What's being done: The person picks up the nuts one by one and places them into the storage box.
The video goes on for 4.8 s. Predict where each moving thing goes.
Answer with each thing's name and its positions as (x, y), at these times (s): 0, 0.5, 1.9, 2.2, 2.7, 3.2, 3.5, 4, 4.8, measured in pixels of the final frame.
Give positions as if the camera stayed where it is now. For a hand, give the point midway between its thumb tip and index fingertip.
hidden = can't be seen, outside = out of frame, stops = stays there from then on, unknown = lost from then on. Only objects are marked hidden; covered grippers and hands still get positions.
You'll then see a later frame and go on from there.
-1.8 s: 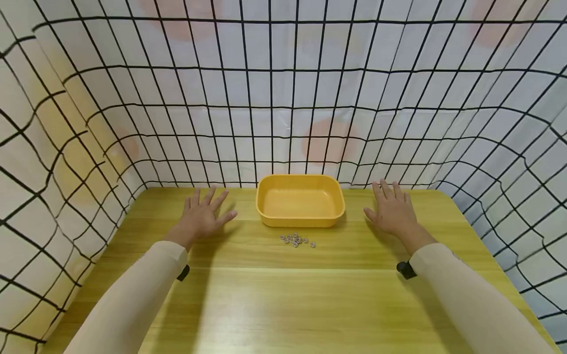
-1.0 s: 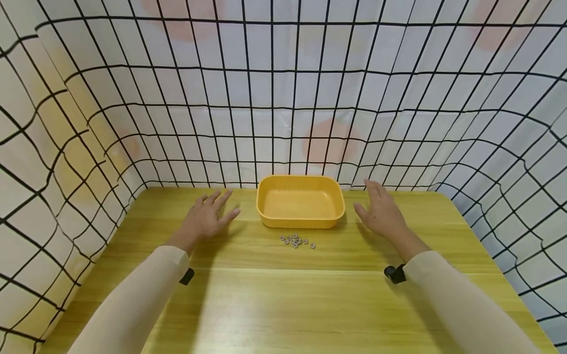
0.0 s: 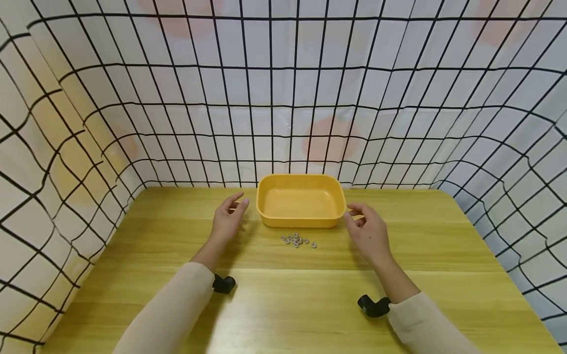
small silver nut: (315, 245) (315, 245) (312, 246) (310, 245) (308, 239) (308, 231) (306, 223) (301, 203) (297, 198)
left hand: (251, 196) (253, 196) (265, 193) stops
right hand: (348, 210) (326, 237) (314, 246) (313, 246) (309, 239) (309, 232) (307, 223) (302, 202) (299, 199)

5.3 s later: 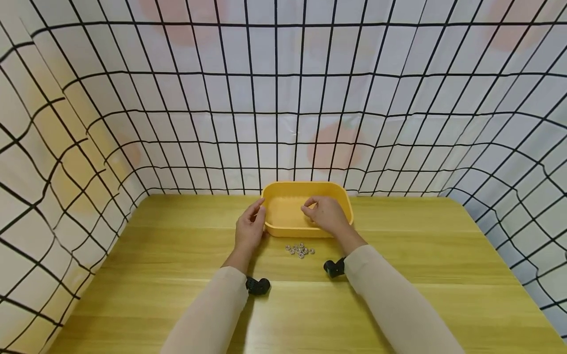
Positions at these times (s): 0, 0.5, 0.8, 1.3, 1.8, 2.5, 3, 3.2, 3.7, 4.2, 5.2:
small silver nut: (303, 207) (308, 219) stops
small silver nut: (313, 251) (313, 251) (313, 251) (313, 251) (313, 251) (312, 252) (313, 252) (312, 251) (310, 253) (310, 250) (317, 218)
right hand: (306, 208) (306, 200) (311, 192) (318, 225) (319, 251) (314, 254) (315, 254) (315, 255) (313, 257) (312, 252) (320, 220)

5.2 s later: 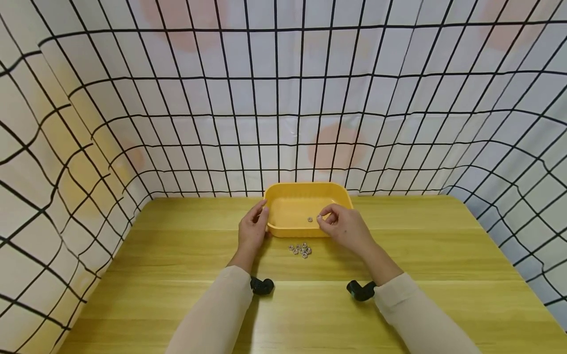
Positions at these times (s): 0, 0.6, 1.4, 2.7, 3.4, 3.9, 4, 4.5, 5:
small silver nut: (320, 217) (317, 204) (315, 197) (300, 202) stops
right hand: (322, 220) (321, 206) (318, 198) (316, 195) (306, 213) (306, 231) (307, 234) (314, 245) (314, 252)

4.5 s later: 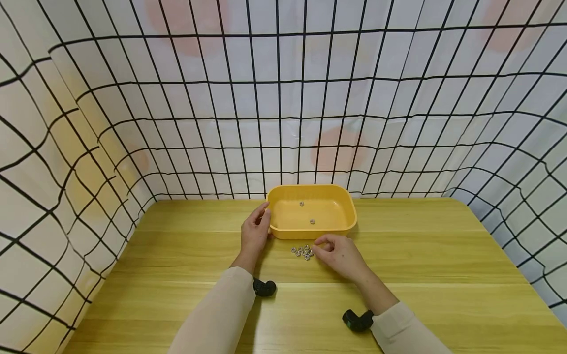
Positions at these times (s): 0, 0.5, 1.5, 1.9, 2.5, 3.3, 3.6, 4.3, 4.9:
small silver nut: (311, 253) (311, 253) (310, 254) (311, 251) (317, 239) (318, 215) (317, 209) (315, 202) (317, 200)
right hand: (316, 247) (316, 254) (312, 256) (313, 254) (319, 242) (322, 218) (319, 211) (318, 203) (318, 202)

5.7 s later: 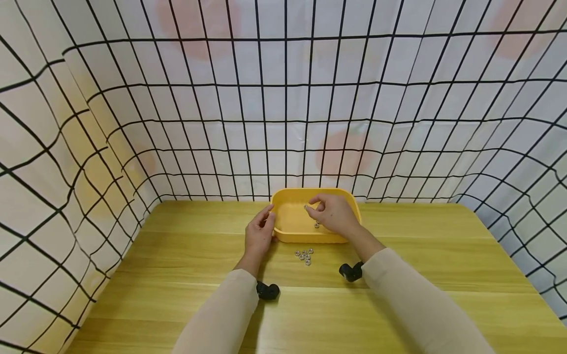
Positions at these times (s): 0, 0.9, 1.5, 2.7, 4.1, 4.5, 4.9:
small silver nut: (308, 263) (308, 263) (308, 263) (308, 262) (318, 222) (320, 215) (318, 208)
right hand: (311, 208) (299, 244) (310, 260) (311, 265) (322, 223) (324, 216) (322, 210)

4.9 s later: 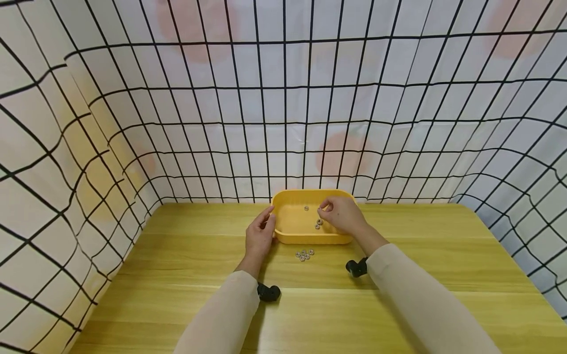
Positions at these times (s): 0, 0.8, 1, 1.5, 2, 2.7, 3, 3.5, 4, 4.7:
small silver nut: (319, 208) (316, 206) (301, 217) stops
right hand: (323, 211) (319, 207) (320, 205) (320, 217) (317, 249) (314, 255) (313, 257) (314, 259) (312, 257) (316, 248)

